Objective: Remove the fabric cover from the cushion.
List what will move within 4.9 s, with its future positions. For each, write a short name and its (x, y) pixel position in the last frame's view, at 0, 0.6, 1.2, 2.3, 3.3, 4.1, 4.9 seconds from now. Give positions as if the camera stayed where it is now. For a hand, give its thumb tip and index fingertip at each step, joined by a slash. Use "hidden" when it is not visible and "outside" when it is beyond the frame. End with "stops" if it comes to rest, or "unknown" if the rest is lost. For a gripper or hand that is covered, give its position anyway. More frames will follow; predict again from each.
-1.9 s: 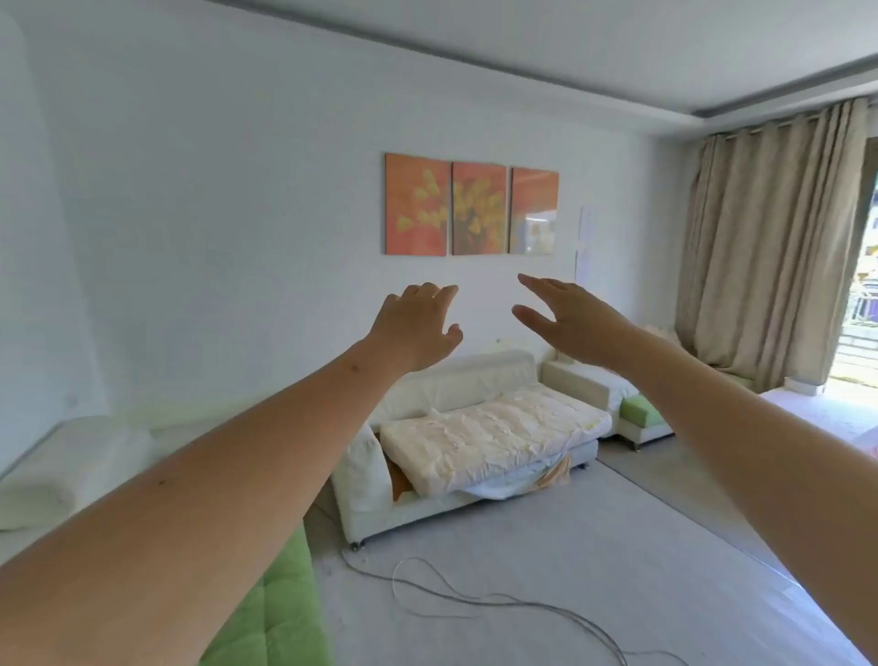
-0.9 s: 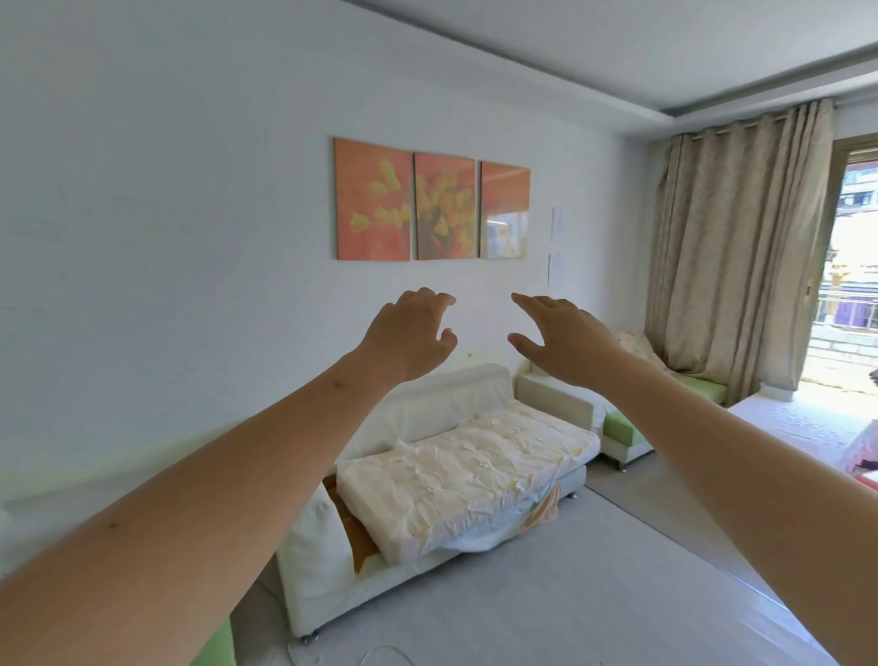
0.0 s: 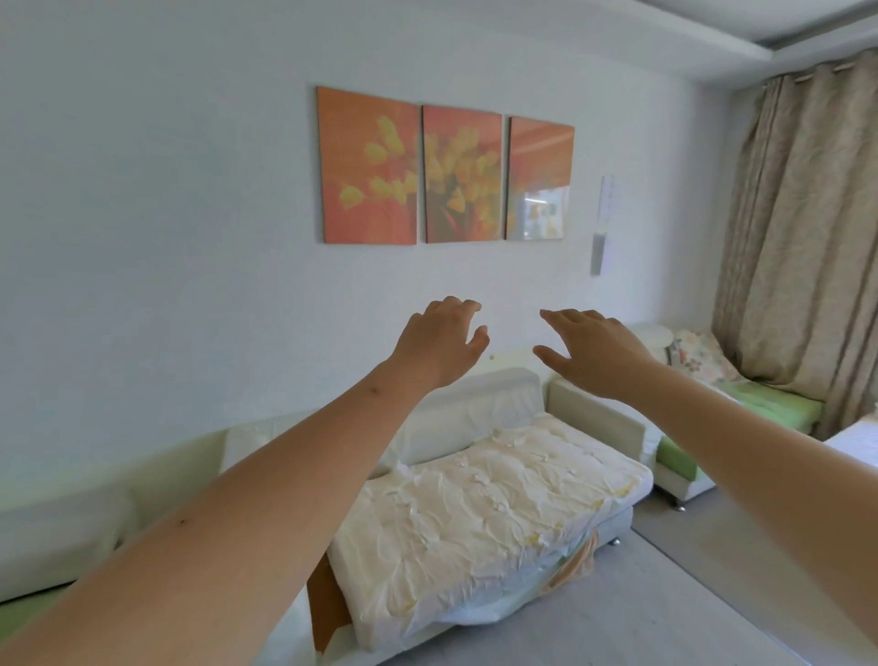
left hand: (481, 324)/(475, 303) (491, 290)/(488, 277) (519, 281)/(514, 272) (511, 270)/(507, 265) (510, 334)/(504, 334) (487, 376)/(482, 379) (460, 456)/(457, 463)
right hand: (536, 344)/(543, 306) (509, 299)/(513, 274) (535, 283)/(536, 265) (521, 273)/(520, 260) (526, 328)/(521, 325) (508, 364)/(504, 366) (465, 453)/(467, 460)

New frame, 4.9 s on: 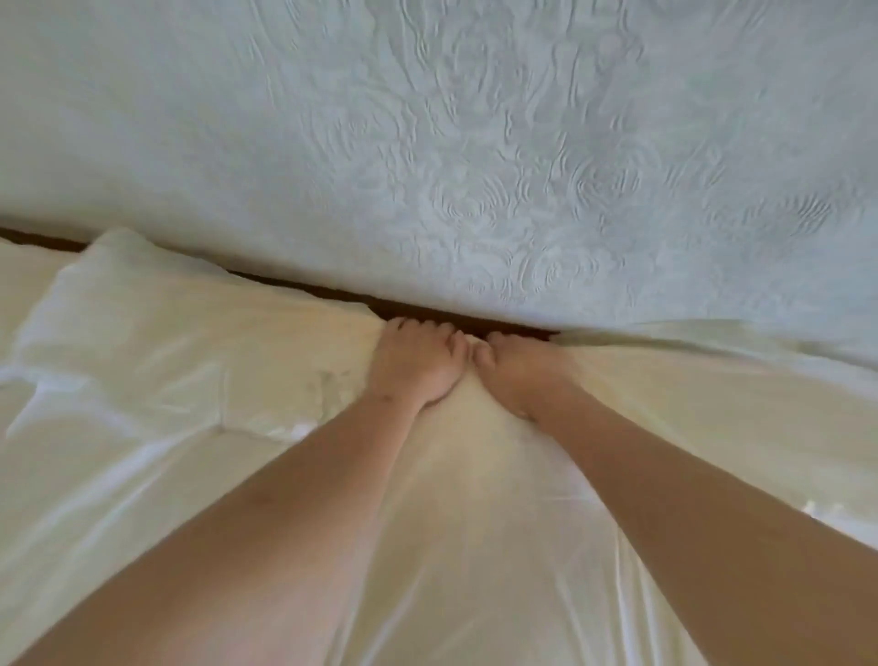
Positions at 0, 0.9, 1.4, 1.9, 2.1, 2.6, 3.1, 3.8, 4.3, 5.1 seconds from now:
long foam cushion with white lining: (460, 536) (431, 650) hidden hidden hidden hidden hidden hidden hidden hidden
left hand: (457, 333)/(447, 342) (455, 317)/(424, 368) unknown
right hand: (481, 339)/(490, 354) (445, 338)/(485, 353) unknown

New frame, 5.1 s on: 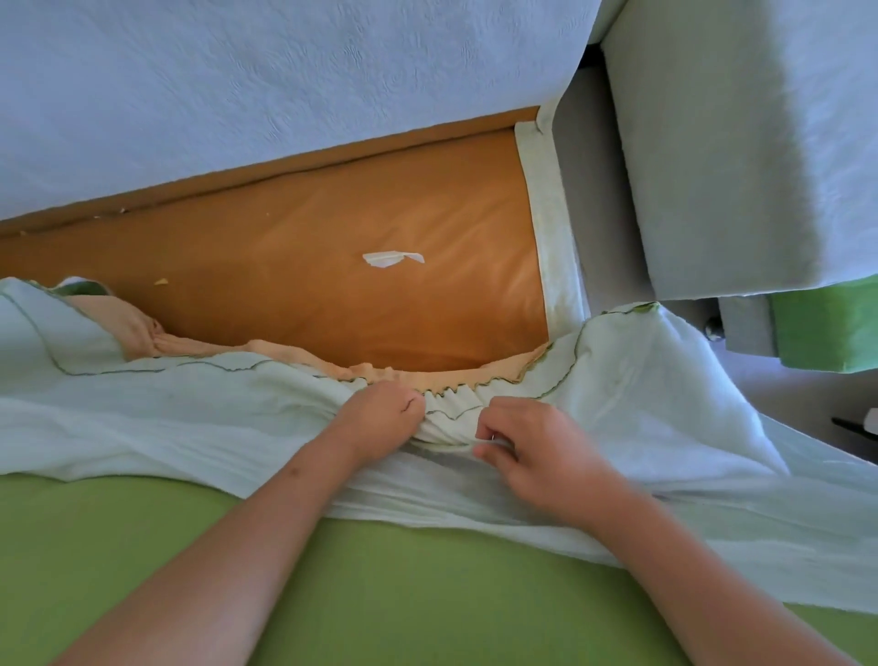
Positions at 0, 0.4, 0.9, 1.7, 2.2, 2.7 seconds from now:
green and peach fabric cover: (439, 405) (427, 425) (471, 412) (513, 293) (591, 261) (648, 279)
left hand: (415, 398)/(400, 416) (388, 426)/(371, 451) (418, 404)/(375, 441) (547, 165)/(485, 193) (590, 306)/(572, 313) (762, 481)/(770, 453)
right hand: (476, 441)/(493, 448) (472, 436)/(491, 448) (650, 367)/(672, 371) (704, 367)/(690, 348) (774, 296)/(727, 262) (676, 269)/(682, 306)

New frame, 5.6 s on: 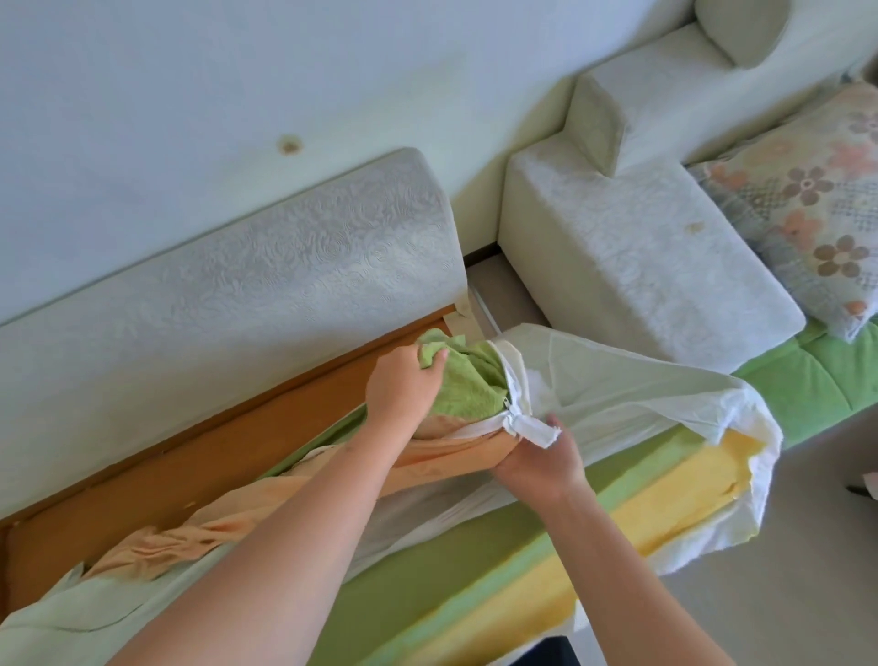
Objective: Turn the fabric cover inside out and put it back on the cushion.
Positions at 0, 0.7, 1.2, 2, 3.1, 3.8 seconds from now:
long foam cushion with white lining: (439, 577) (439, 577) (445, 533) (397, 422) (350, 246) (337, 255)
green and peach fabric cover: (418, 439) (421, 455) (500, 418) (465, 280) (433, 93) (462, 132)
left hand: (447, 346)/(435, 365) (561, 443)/(529, 424) (616, 461)/(592, 433) (576, 351)/(548, 307) (548, 173)/(496, 149) (459, 176)/(455, 169)
right hand: (530, 403)/(482, 406) (683, 403)/(668, 385) (719, 366)/(699, 356) (648, 257)/(639, 262) (513, 112)/(515, 122) (511, 174)/(544, 168)

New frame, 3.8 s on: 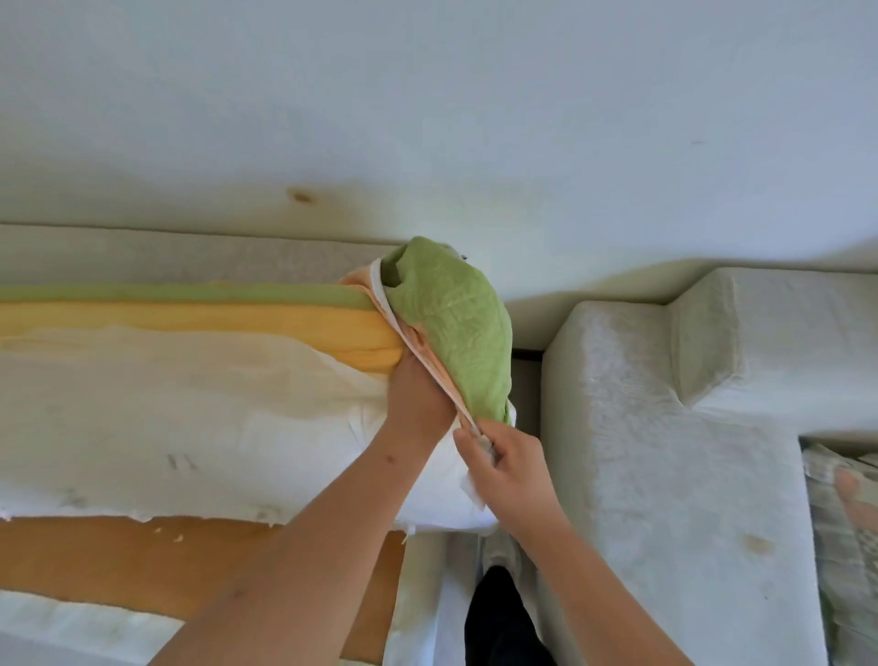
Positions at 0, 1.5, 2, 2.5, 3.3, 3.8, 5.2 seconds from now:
long foam cushion with white lining: (192, 405) (138, 465) (185, 445) (222, 430) (102, 482) (23, 494) (83, 500)
green and peach fabric cover: (446, 323) (420, 380) (426, 387) (432, 393) (416, 374) (396, 362) (365, 402)
left hand: (426, 363)/(431, 347) (438, 439)/(432, 425) unknown
right hand: (457, 433)/(496, 466) (505, 405)/(498, 436) unknown

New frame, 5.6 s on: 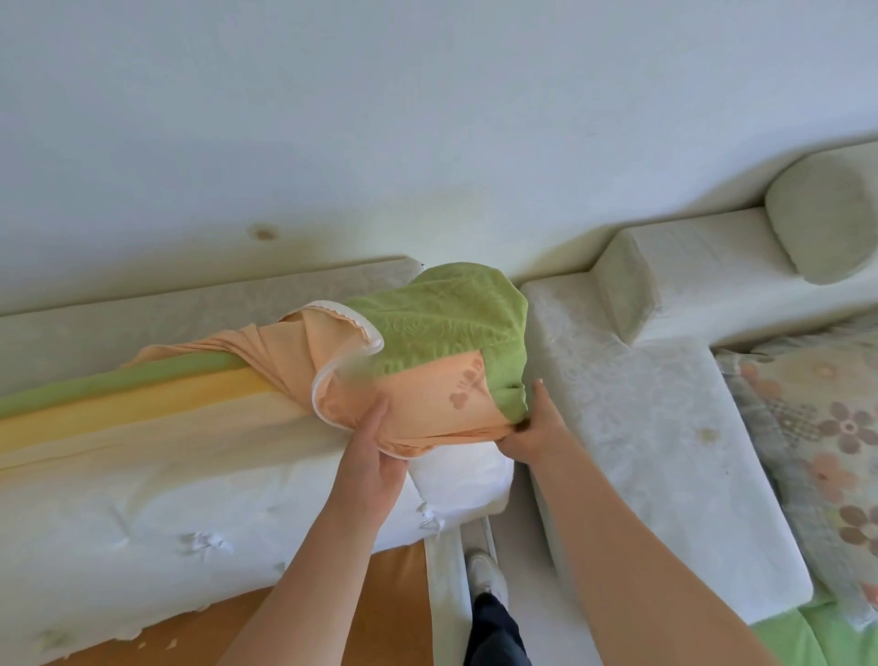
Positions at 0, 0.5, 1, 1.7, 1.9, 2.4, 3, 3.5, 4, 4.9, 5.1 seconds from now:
long foam cushion with white lining: (206, 494) (179, 517) (151, 539) (69, 541) (73, 554) outside outside outside outside outside outside
green and peach fabric cover: (412, 357) (412, 388) (413, 418) (354, 408) (360, 398) (318, 420) (236, 541) (252, 629) (273, 599) (276, 660) outside

